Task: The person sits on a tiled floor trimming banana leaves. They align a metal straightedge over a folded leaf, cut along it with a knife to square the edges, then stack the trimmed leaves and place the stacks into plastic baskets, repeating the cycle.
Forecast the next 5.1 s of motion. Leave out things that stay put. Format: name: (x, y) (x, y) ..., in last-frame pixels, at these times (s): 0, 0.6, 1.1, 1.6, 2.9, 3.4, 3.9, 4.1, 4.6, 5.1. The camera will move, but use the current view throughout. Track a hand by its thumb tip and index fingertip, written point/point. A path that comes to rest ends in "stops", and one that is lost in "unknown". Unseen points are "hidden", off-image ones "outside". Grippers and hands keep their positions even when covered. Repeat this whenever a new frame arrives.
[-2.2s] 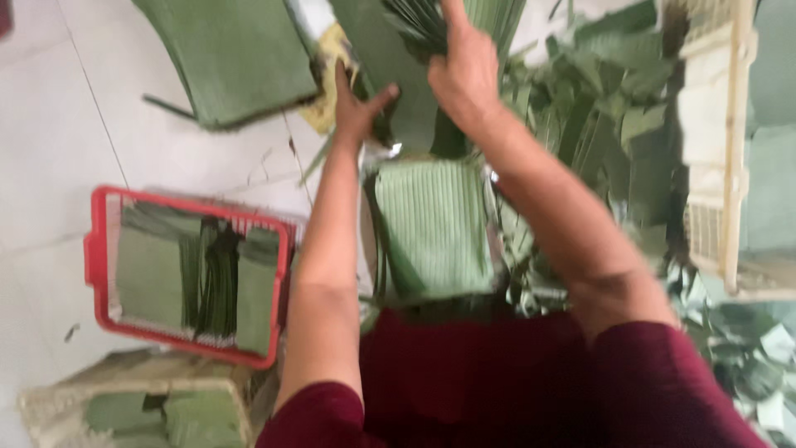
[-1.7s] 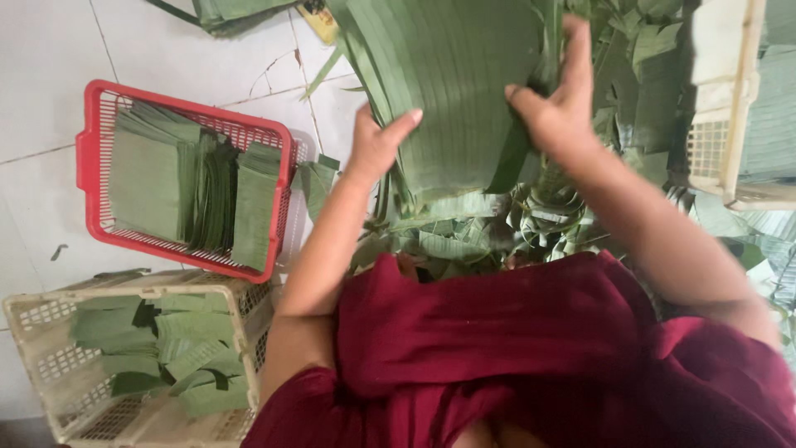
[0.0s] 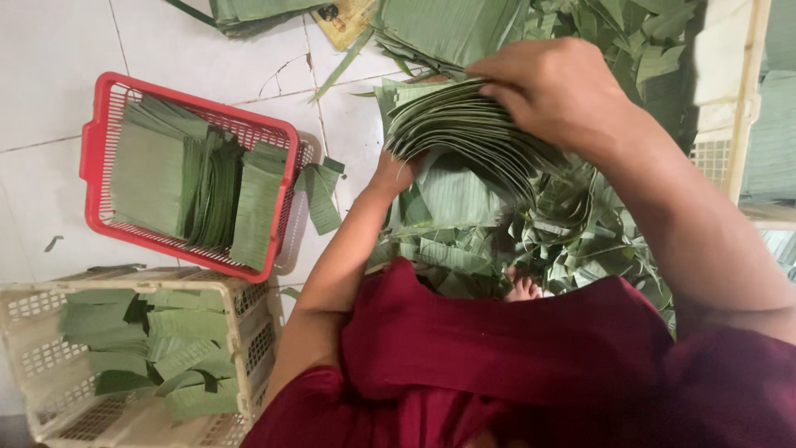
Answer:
stack of banana leaf sheets: (466, 131) (461, 135) (532, 156) (516, 183) (465, 157) (456, 160) (444, 159) (431, 162) (429, 169) (419, 182)
left hand: (430, 146)/(433, 131) (436, 144)/(441, 126) (463, 152)/(467, 132) (461, 157)/(470, 135) (435, 176)/(419, 160) (420, 222)/(389, 202) (415, 167)/(386, 147) (401, 167)/(383, 153) (399, 179)/(391, 154) (395, 196)/(386, 175)

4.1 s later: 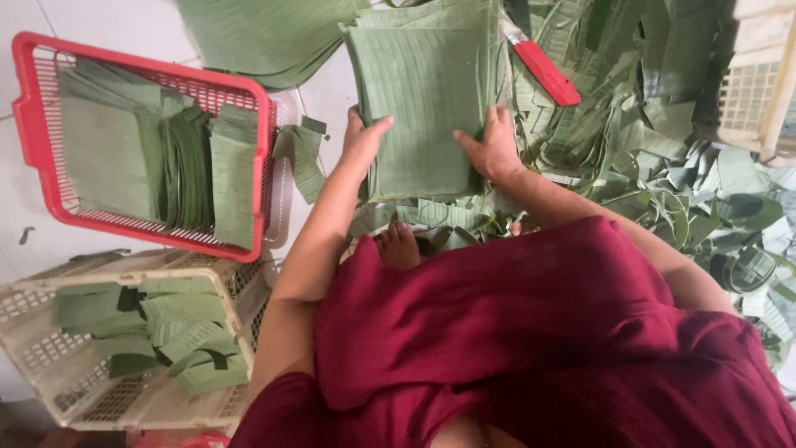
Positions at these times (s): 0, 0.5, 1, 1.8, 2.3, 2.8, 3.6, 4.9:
stack of banana leaf sheets: (423, 109) (423, 115) (415, 131) (415, 130) (441, 125) (452, 133) (427, 99) (388, 111)
red utility knife: (542, 68) (542, 68) (531, 73) (628, 78) (677, 81) stops
metal straightedge ruler: hidden (497, 92) (497, 92) (604, 134) (623, 89) stops
left hand: (390, 118)/(369, 103) (389, 131)/(377, 103) (386, 151)/(374, 128) (389, 147)/(382, 132) (398, 147)/(394, 119) (416, 132)/(415, 106) (387, 105)/(372, 41) (451, 147)/(436, 88)
right hand: (460, 134)/(489, 103) (487, 98)/(515, 65) (524, 90)/(543, 63) (599, 99)/(625, 75) (498, 102)/(488, 102) (486, 141)/(488, 110) (461, 143)/(464, 140) (529, 156)/(532, 151)

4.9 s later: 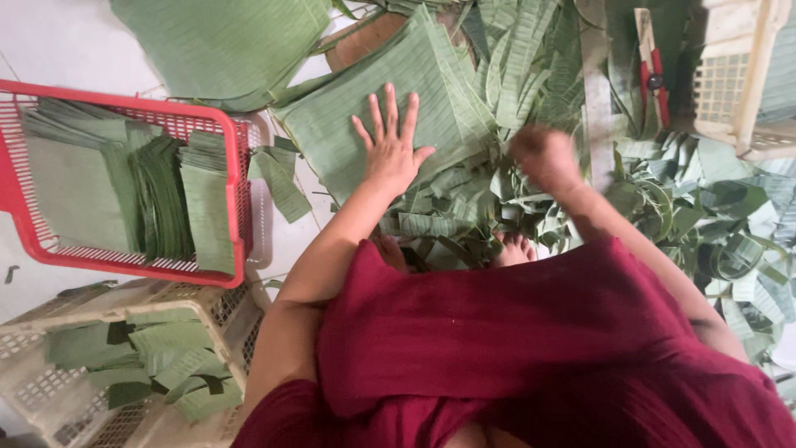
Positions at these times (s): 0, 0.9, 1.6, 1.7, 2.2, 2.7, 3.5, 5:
red utility knife: (653, 75) (653, 75) (653, 75) (653, 75) (634, 72) (496, 83) (503, 60) (465, 137)
metal straightedge ruler: (597, 90) (571, 146) (436, 124) (437, 126) (438, 139) stops
left hand: (432, 151)/(412, 94) (434, 123)/(416, 57) (431, 145)/(411, 68) (432, 146)/(408, 69) (436, 140)/(407, 68) stops
right hand: (512, 154)/(515, 149) (571, 72)/(567, 72) (448, 138)/(458, 147) (457, 137)/(470, 146) (625, 81)/(661, 55) (478, 87)/(497, 79) (488, 71)/(498, 69) (463, 153)/(478, 142)

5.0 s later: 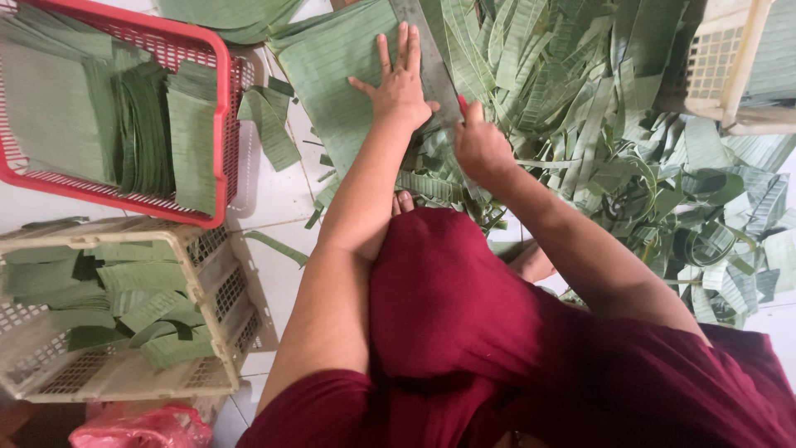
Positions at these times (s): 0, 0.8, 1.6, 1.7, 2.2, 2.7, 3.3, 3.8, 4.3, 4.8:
red utility knife: (461, 102) (446, 64) (431, 16) (431, 16) (478, 134) (471, 62) (440, 32) (494, 157) (437, 19) (444, 47)
right hand: (458, 125)/(473, 115) (453, 93)/(466, 79) (423, 32)/(442, 20) (425, 35)/(443, 23) (474, 152)/(490, 145) (473, 95)/(492, 84) (436, 54)/(448, 44) (494, 172)/(508, 159) (430, 34)/(451, 22) (445, 64)/(458, 54)

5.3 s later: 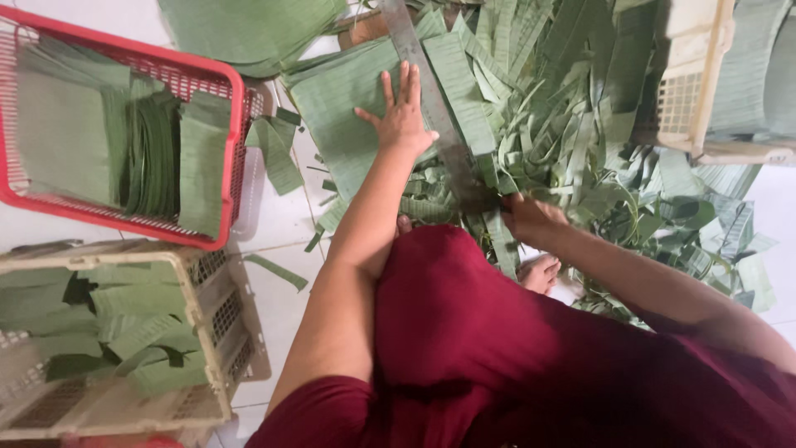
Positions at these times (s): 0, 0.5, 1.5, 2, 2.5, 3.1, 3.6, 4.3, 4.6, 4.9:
bunch of banana leaf strips: (460, 93) (455, 98) (507, 71) (515, 72) (467, 81) (479, 88) (479, 91) (478, 98) (463, 91) (464, 91)
left hand: (435, 139)/(412, 65) (425, 142)/(411, 68) (431, 141)/(410, 67) (480, 71)/(476, 48) (493, 101)/(512, 96) (485, 104)/(502, 107) (482, 115)/(492, 109) (481, 90)/(507, 98) (475, 93)/(501, 90) (483, 81)/(506, 79)
right hand: (497, 204)/(510, 199) (436, 74)/(454, 41) (496, 59)/(501, 43) (505, 54)/(527, 22) (508, 94)/(519, 44) (505, 97)/(536, 39) (515, 96)/(549, 37) (505, 109)/(536, 51) (545, 86)/(572, 30) (517, 100)/(541, 62)

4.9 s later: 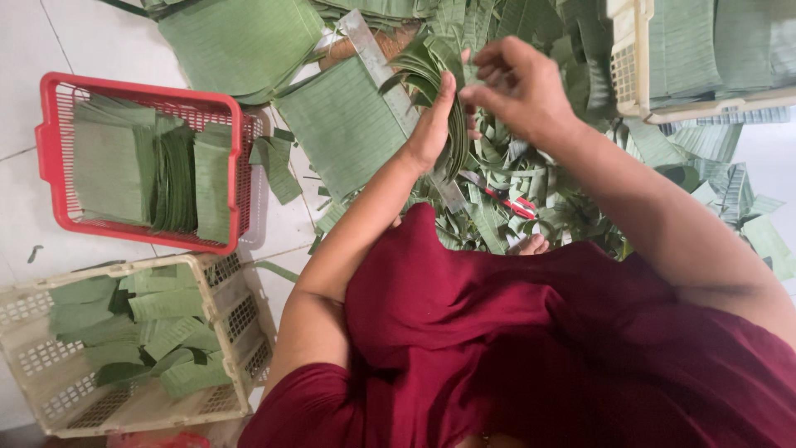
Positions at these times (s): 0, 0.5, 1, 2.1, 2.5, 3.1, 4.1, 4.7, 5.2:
bunch of banana leaf strips: (435, 93) (447, 93) (434, 85) (438, 91) (437, 87) (430, 78) (457, 45) (253, 166) hidden
left hand: (443, 79)/(471, 77) (447, 83)/(472, 78) (463, 97)/(460, 61) (486, 103)/(466, 60) (478, 104)/(465, 59) (455, 81)/(463, 103) (480, 56)/(476, 71) (223, 161)/(222, 148) (114, 287)/(66, 343)
right hand: (472, 90)/(487, 54) (492, 76)/(503, 40) (568, 51)/(557, 30) (539, 50)/(545, 32) (498, 65)/(498, 56) (510, 76)/outside (479, 64)/(462, 70) (435, 16)/(429, 5) (494, 18)/outside

